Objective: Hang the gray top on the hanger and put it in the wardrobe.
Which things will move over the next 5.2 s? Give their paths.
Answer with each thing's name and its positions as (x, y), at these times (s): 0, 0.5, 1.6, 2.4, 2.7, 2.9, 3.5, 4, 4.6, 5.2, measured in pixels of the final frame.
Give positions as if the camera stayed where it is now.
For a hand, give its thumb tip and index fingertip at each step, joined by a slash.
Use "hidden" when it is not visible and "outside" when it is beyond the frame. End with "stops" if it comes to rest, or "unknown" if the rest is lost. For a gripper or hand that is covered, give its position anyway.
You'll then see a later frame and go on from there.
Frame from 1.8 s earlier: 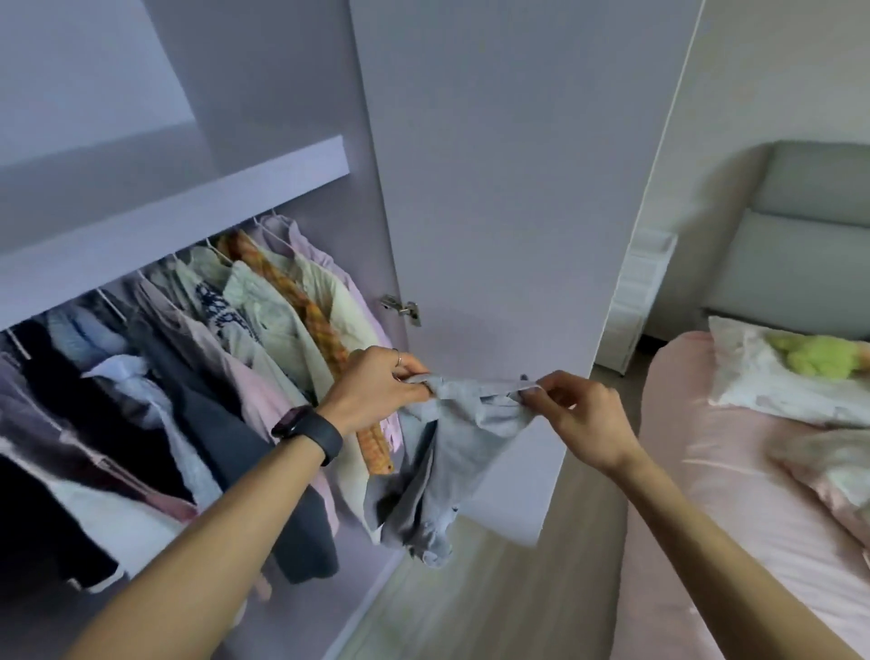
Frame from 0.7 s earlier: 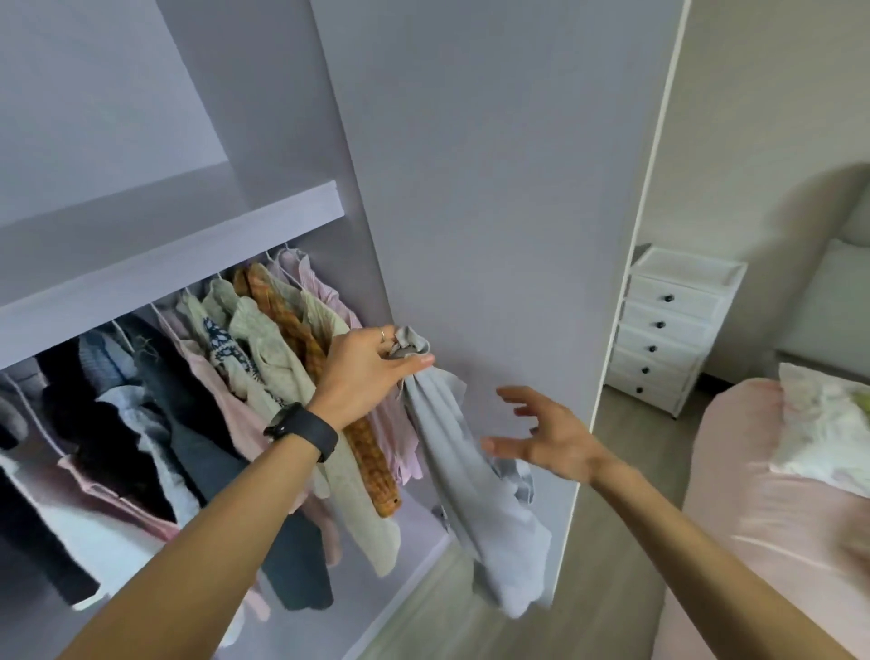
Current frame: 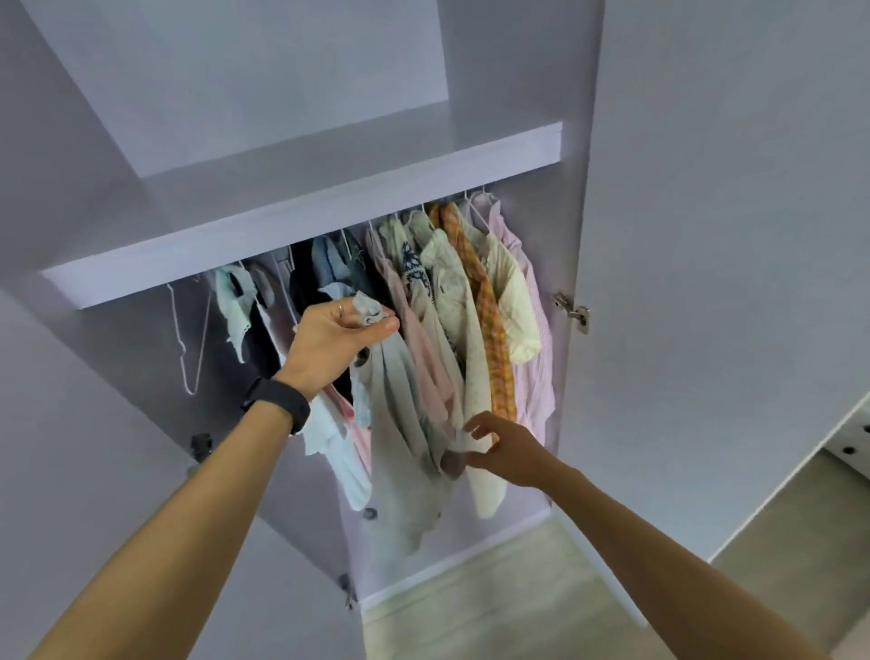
gray top with dog print: (405, 442) (340, 468) (469, 439) (544, 503) (539, 496) (520, 495) (435, 533) (386, 501) (265, 474) (151, 542)
left hand: (392, 327)/(388, 323) (260, 331)/(244, 342) (509, 323)/(501, 322) (534, 434)/(511, 453) (490, 474)/(488, 479) (465, 462)/(457, 462) (380, 500)/(378, 486) (290, 453)/(287, 459) (184, 414)/(189, 409) (73, 448)/(67, 402)
right hand: (461, 455)/(463, 432) (406, 405)/(417, 420) (490, 406)/(504, 394) (519, 369)/(518, 377) (594, 368)/(614, 375) (601, 410)/(596, 400) (486, 399)/(490, 403) (444, 399)/(451, 408) (320, 378)/(315, 366) (175, 367)/(199, 363)

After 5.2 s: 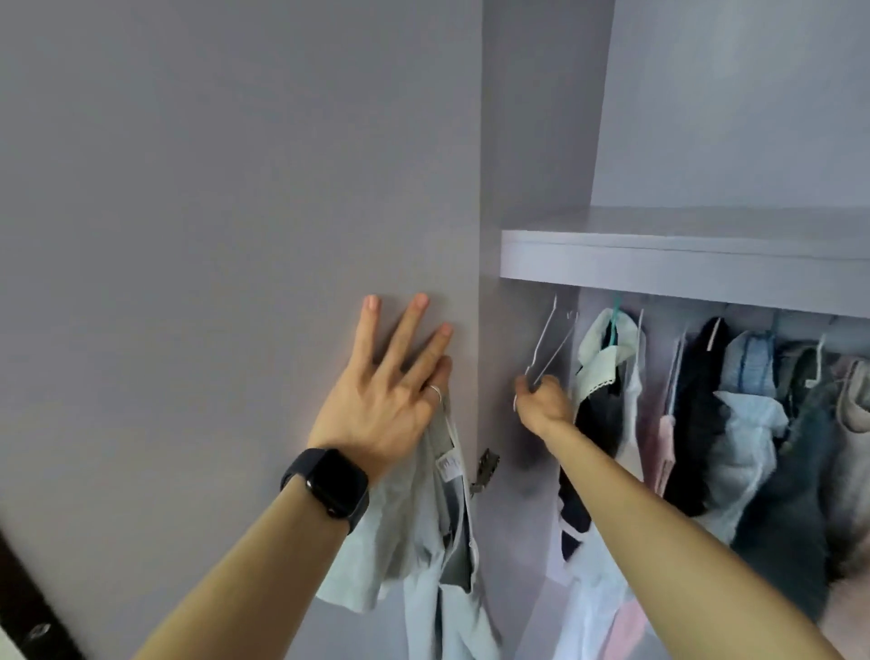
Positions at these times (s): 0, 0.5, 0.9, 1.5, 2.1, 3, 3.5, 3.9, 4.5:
gray top with dog print: (415, 544) (405, 530) (475, 656) outside hidden outside hidden outside outside
white wire hanger: (546, 347) (571, 329) (659, 529) outside hidden outside outside outside outside
left hand: (433, 392)/(454, 348) (425, 395)/(443, 369) (493, 453)/(517, 424) outside outside (509, 453)/(507, 466) outside (698, 644)/outside outside
right hand: (521, 377)/(537, 387) (579, 353)/(568, 369) (790, 634)/outside outside unknown

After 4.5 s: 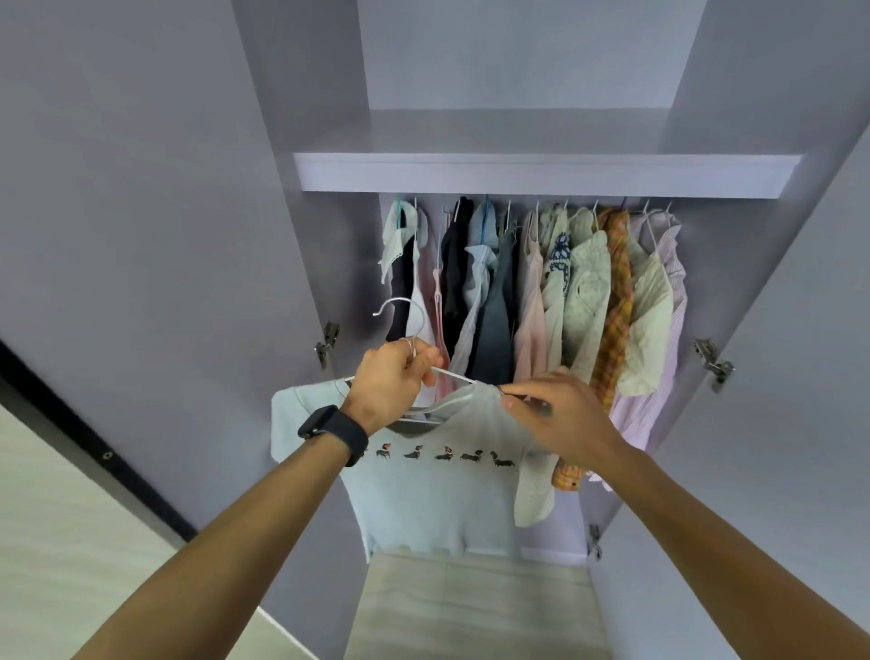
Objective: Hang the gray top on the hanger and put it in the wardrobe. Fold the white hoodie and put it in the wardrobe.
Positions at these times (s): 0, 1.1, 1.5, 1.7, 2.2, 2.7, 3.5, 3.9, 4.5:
gray top with dog print: (435, 476) (355, 380) (359, 334) (360, 307) (356, 314) (360, 294) hidden hidden hidden
white wire hanger: (424, 378) (337, 275) (351, 253) (351, 227) (355, 232) (358, 212) hidden hidden hidden
left hand: (433, 349)/(435, 371) (294, 306)/(292, 262) (302, 306)/(301, 263) (307, 309)/(304, 265) (301, 308)/(298, 264) (326, 377)/(316, 345) outside unknown
right hand: (504, 397)/(497, 392) (363, 306)/(364, 317) (357, 261)/(365, 260) (354, 232)/(364, 228) (356, 260)/(368, 254) (387, 383)/(379, 375) outside outside unknown

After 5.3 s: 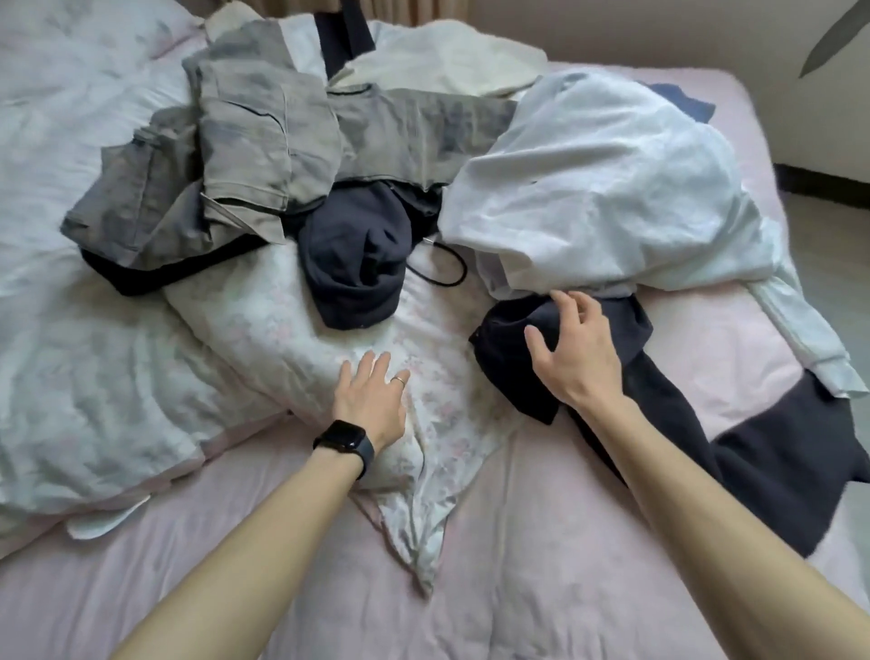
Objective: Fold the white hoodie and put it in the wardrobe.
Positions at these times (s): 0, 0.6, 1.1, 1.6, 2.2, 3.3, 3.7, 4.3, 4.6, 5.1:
white hoodie with dog picture: (605, 191) (602, 179) (803, 272) outside outside outside outside outside outside outside
left hand: (397, 396)/(403, 366) (365, 397)/(370, 373) unknown
right hand: (530, 329)/(558, 295) (576, 232)/(574, 252) unknown

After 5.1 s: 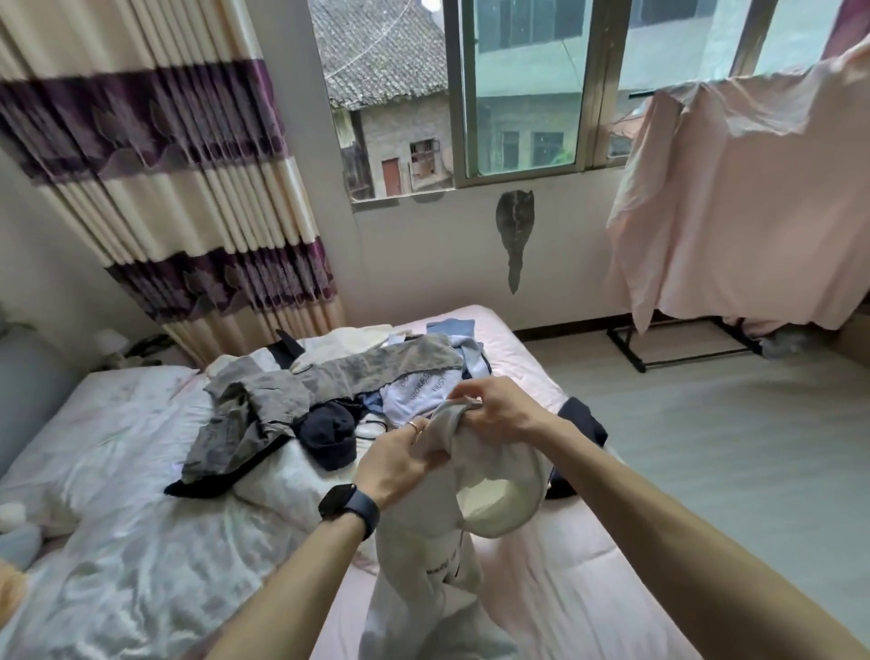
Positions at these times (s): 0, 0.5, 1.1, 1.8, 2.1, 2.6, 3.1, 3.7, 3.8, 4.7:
white hoodie with dog picture: (449, 538) (422, 528) (439, 533) (418, 556) (434, 548) (460, 556) (437, 553) (414, 488) (414, 472) (425, 527)
left hand: (452, 457)/(440, 435) (388, 423)/(390, 426) (392, 513)/(377, 525) (337, 477)/(334, 469) (321, 412)/(314, 404) (221, 385)/(205, 383) (291, 383)/(282, 383) (354, 401)/(353, 400) (349, 385)/(349, 383) (471, 604)/(469, 575)
right hand: (464, 413)/(446, 403) (490, 514)/(484, 479) (470, 403)/(477, 421) (486, 431)/(486, 430) (508, 367)/(508, 362) (588, 272)/(584, 258) (506, 326)/(500, 319) (446, 382)/(441, 382) (439, 369)/(435, 368) (514, 605)/(537, 590)

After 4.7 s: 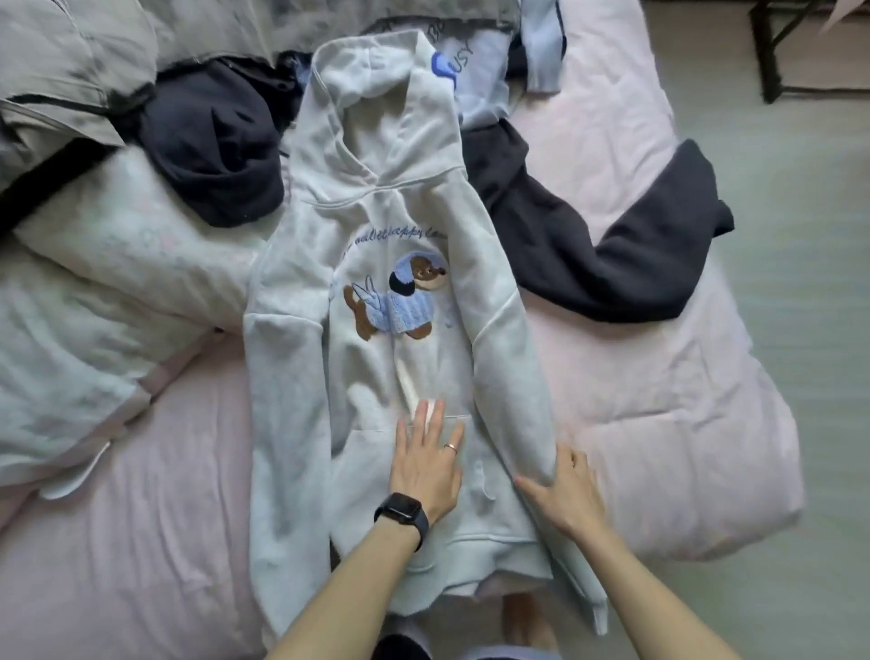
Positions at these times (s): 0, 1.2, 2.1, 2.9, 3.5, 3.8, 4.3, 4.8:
white hoodie with dog picture: (401, 340) (485, 357) (452, 376) (454, 412) (456, 422) (452, 404) (384, 443) (362, 419)
left hand: (457, 465)/(458, 421) (591, 472)/(582, 428) (346, 558)/(352, 550) (429, 563)/(420, 514) (357, 530)/(328, 486) (288, 523)/(247, 504) (188, 576)/(183, 579) (135, 544)/(84, 515)
right hand: (518, 475)/(551, 448) (733, 375)/(751, 334) (626, 519)/(633, 486) (495, 547)/(498, 493) (462, 506)/(468, 456) (324, 477)/(319, 430) (219, 501)/(220, 489) (213, 469)/(195, 410)

